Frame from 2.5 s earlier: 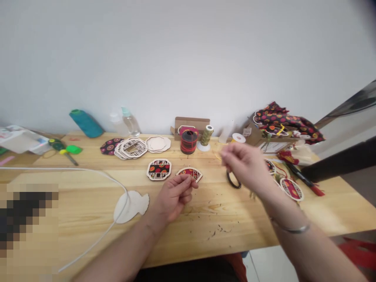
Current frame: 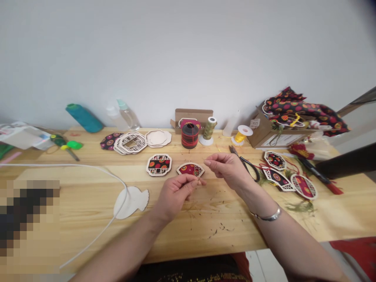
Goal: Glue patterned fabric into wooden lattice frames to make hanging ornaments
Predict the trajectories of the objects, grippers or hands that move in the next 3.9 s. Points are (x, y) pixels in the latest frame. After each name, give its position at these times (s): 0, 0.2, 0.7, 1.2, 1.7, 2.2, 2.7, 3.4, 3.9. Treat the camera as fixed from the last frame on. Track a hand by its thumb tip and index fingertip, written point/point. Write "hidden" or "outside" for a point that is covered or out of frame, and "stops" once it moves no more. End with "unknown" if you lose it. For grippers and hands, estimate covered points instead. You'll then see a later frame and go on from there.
thin olive-green thread: (201, 175) (195, 175) (192, 179) (193, 178) (196, 172) (195, 175) (195, 179) stops
left hand: (198, 179)/(202, 182) (193, 172)/(194, 174) (196, 175)/(194, 179) (195, 176)/(193, 182) (197, 175)/(195, 181) (197, 176)/(195, 182) (198, 179)/(195, 187) (200, 177)/(201, 183) (202, 180)/(200, 184)
right hand: (204, 162)/(206, 164) (199, 174)/(201, 175) (193, 177)/(193, 176) (192, 177)/(195, 177) (199, 165)/(199, 169) (197, 173)/(195, 169) (196, 180)/(195, 175) (196, 174)/(198, 178) (195, 175)/(199, 178)

